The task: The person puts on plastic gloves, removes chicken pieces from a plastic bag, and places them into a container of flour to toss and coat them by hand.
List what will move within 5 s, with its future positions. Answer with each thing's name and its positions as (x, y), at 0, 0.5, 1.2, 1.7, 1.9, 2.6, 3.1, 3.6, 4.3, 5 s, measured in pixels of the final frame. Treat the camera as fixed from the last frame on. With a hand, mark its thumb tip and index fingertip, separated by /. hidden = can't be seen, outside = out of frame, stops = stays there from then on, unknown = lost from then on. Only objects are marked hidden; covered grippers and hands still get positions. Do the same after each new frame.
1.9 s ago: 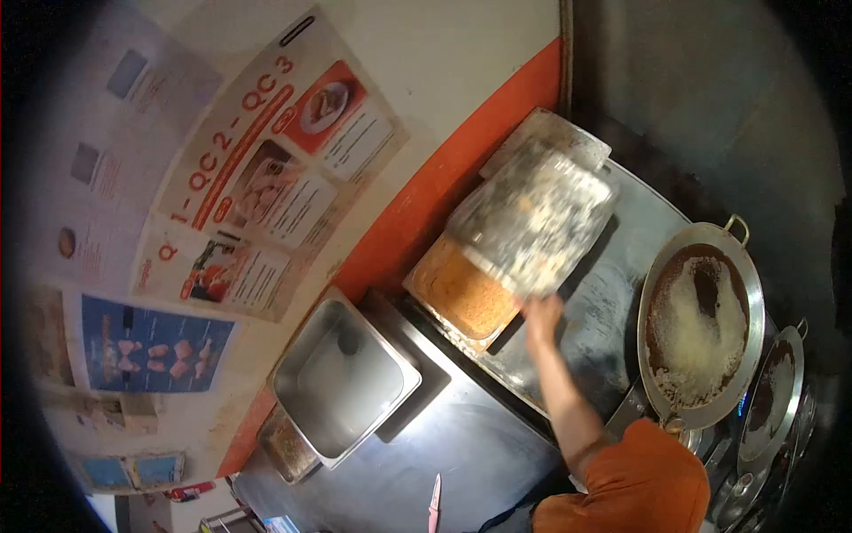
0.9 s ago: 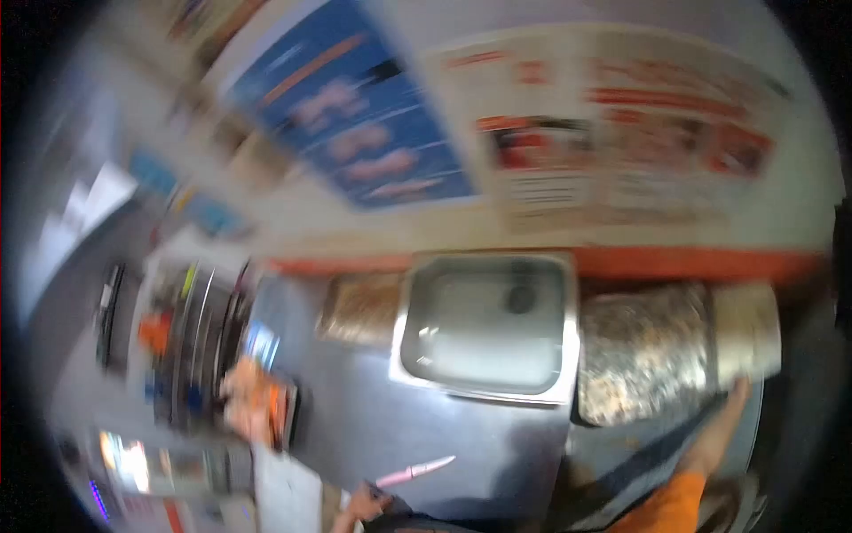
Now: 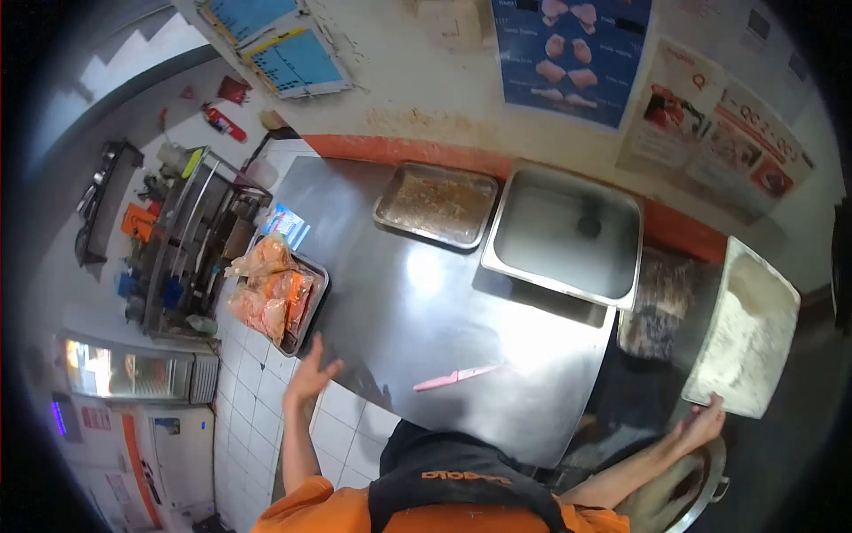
container of flour: (744, 328) (538, 379) (527, 356) (539, 359) (538, 358) (548, 351) stops
blue glove box: (284, 227) (287, 226) (358, 227) (369, 272) (369, 272) (386, 309) (359, 326) (338, 322) (354, 318) (371, 313)
pink knife: (455, 377) (455, 377) (455, 377) (455, 377) (440, 366) (327, 394) stops
left hand: (340, 366)/(316, 335) (278, 216)/(266, 208) (346, 239)/(343, 227) (435, 383)/(437, 364) (429, 393)/(428, 380) (381, 337)/(374, 314) (341, 312)/(370, 305) (292, 309)/(331, 296) unknown
right hand: (717, 395)/(712, 398) (531, 445)/(540, 442) (499, 401)/(512, 408) (501, 400)/(513, 408) (498, 400)/(510, 406) (386, 347)/(384, 336) (371, 360)/(368, 351) (412, 100)/(434, 95) (323, 349)/(317, 338) (342, 359)/(336, 356)

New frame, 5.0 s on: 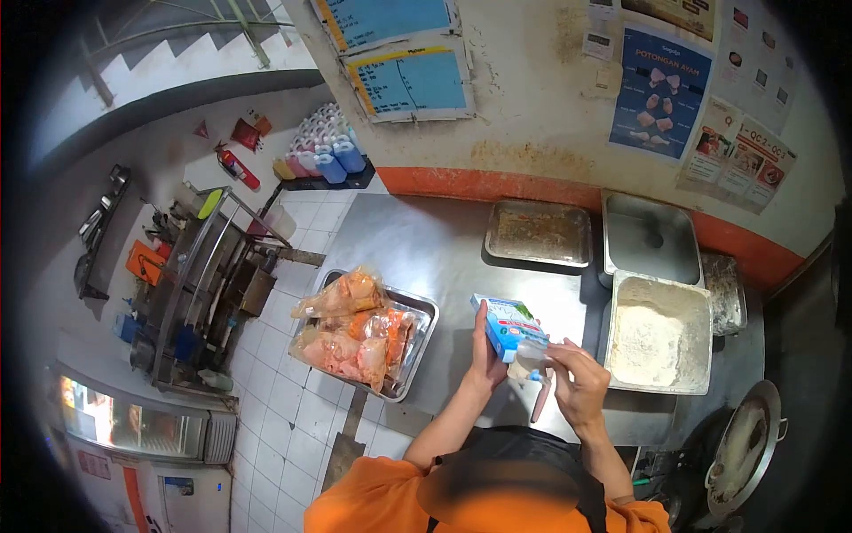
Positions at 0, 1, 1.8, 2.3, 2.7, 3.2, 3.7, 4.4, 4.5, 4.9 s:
blue glove box: (513, 333) (485, 325) (489, 316) stops
left hand: (482, 302)/(523, 306) (460, 301)/(488, 301) (522, 361)/(520, 349) (500, 359)/(497, 341) (497, 350)/(503, 345) (526, 348)/(522, 347) (534, 331)/(532, 338) (619, 383)/(613, 374) (616, 384)/(611, 375) (640, 399)/(631, 392)
right hand: (552, 360)/(550, 357) (613, 321)/(606, 329) (545, 359)/(543, 366) (524, 343)/(547, 313) (551, 317)/(556, 304) (539, 364)/(544, 356) (609, 355)/(612, 350) (636, 356)/(618, 351) (632, 352)/(613, 343) (687, 370)/(662, 346)

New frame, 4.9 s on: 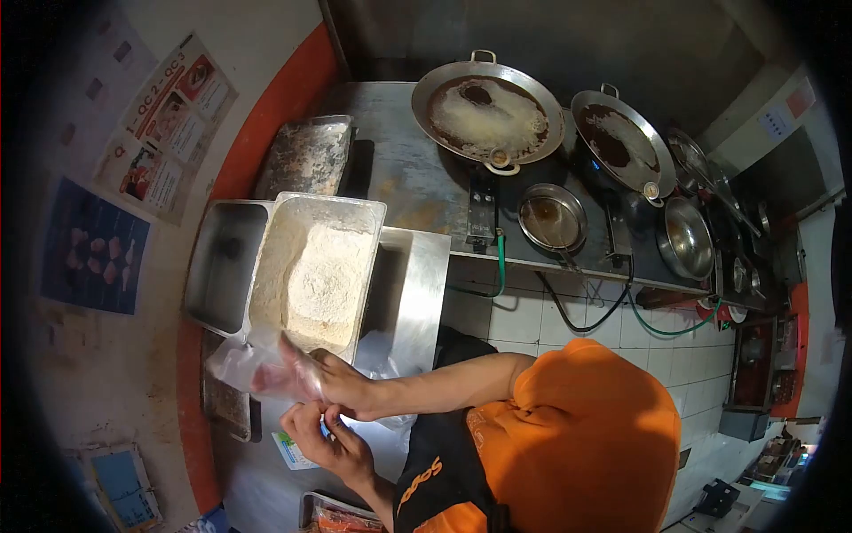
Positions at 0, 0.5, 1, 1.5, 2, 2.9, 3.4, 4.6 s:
left hand: (324, 407)/(321, 408) (356, 385)/(350, 388) (376, 378)/(368, 382) (406, 364)/(391, 364) (400, 385)/(392, 388) (365, 473)/(365, 456) (366, 477)/(361, 476) (332, 489)/(323, 466)
right hand: (287, 346)/(267, 371) (289, 305)/(270, 296) (322, 262)/(250, 249) (361, 217)/(231, 225) (316, 222)/(267, 216) (359, 432)/(350, 426) (314, 436)/(316, 427) (356, 471)/(342, 469)

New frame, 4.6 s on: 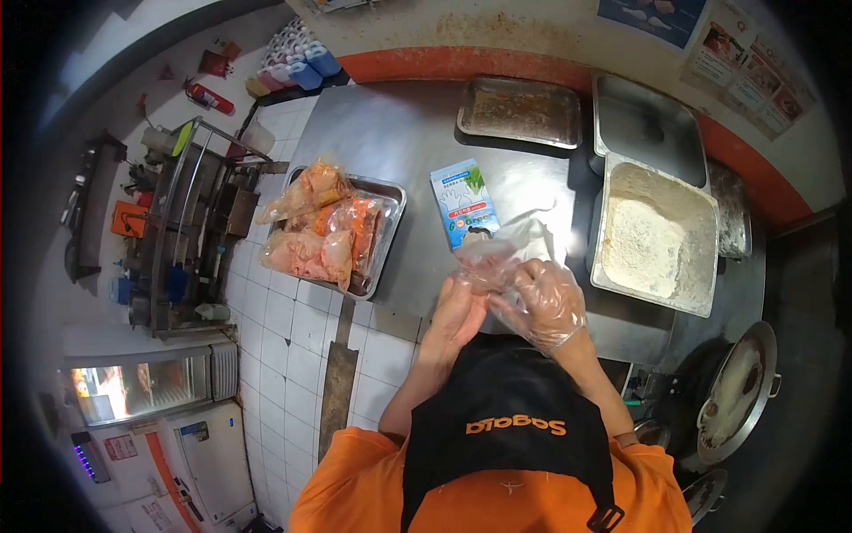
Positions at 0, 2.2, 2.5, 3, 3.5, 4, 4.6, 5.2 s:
blue glove box: (465, 204) (465, 204) (460, 189) (396, 125) stops
steel tray of bagged chicken: (339, 232) (339, 232) (339, 232) (340, 235) (421, 233) (443, 239) stops
clear plastic chicken bag: (309, 191) (309, 191) (309, 191) (309, 191) (309, 191) (416, 185) (430, 148) (597, 205)
left hand: (468, 259)/(493, 249) (317, 259)/(296, 253) (270, 272)/(268, 273) (307, 268)/(290, 258) (384, 308)/(383, 289) (365, 280)/(349, 264) (441, 227)/(430, 184) (568, 195)/(586, 167)
right hand: (504, 298)/(511, 285) (372, 292)/(372, 291) (468, 220)/(458, 188) (406, 206)/(408, 180) (462, 201)/(467, 176) (377, 205)/(374, 190) (449, 105)/(440, 116) (685, 241)/(666, 199)

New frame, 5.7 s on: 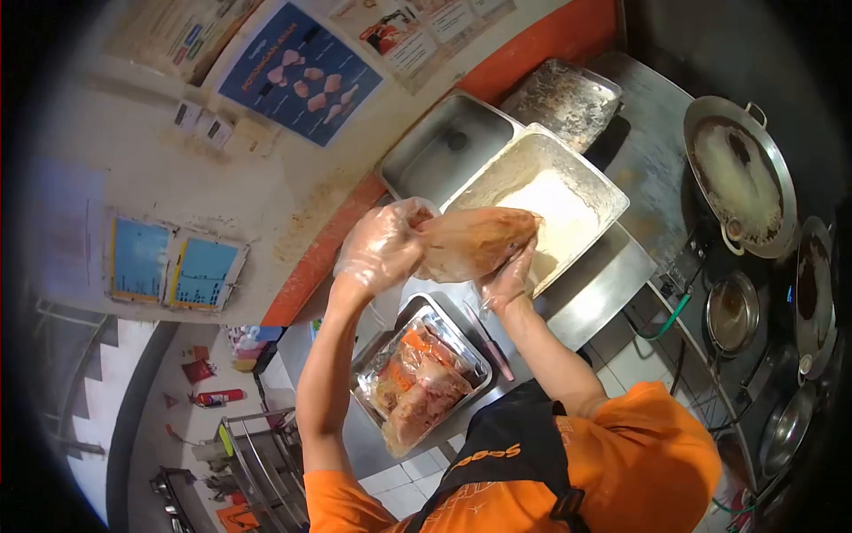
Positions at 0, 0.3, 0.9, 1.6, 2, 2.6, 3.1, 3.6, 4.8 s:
clear plastic chicken bag: (475, 243) (469, 246) (471, 234) (399, 301) (362, 374) (366, 411) (382, 431) (364, 403) (402, 335)
left hand: (414, 244)/(424, 225) (423, 277)/(438, 259) (491, 240)/(471, 204) (315, 311)/(338, 309) (304, 381)/(317, 377) (329, 459)/(320, 439) (339, 473)/(345, 463) (369, 448)/(359, 425) (376, 353)/(366, 333)
right hand: (541, 227)/(495, 211) (483, 228)/(467, 220) (458, 269)/(459, 248) (371, 350)/(365, 290) (337, 397)/(327, 389) (325, 424)/(316, 431) (342, 433)/(344, 422) (376, 404)/(367, 405) (388, 356)/(370, 328)

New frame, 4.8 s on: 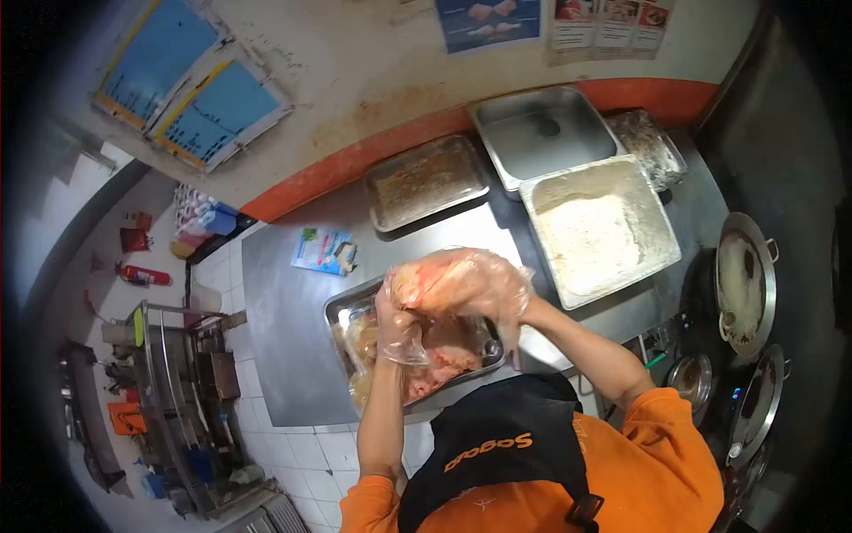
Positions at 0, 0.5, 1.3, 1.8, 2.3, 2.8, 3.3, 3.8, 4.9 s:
clear plastic chicken bag: (437, 284) (561, 206) (563, 219) (575, 218) (572, 226) (546, 224) (590, 248) (425, 361) (251, 348)
clump of raw chicken pieces: (433, 284) (540, 199) (556, 219) (575, 216) (573, 227) (620, 222) (618, 225) stops
left hand: (425, 295)/(417, 267) (553, 206)/(548, 173) (561, 205)/(554, 183) (564, 206)/(557, 202) (554, 205)/(550, 202) (511, 188)/(525, 186) (602, 253)/(587, 219) (390, 370)/(377, 349) (229, 374)/(234, 366)
right hand: (456, 304)/(446, 264) (626, 228)/(616, 211) (605, 240)/(593, 194) (596, 230)/(596, 187) (609, 243)/(589, 201) (642, 230)/(640, 195) (605, 251)/(629, 193) (488, 370)/(473, 319) (375, 371)/(364, 347)

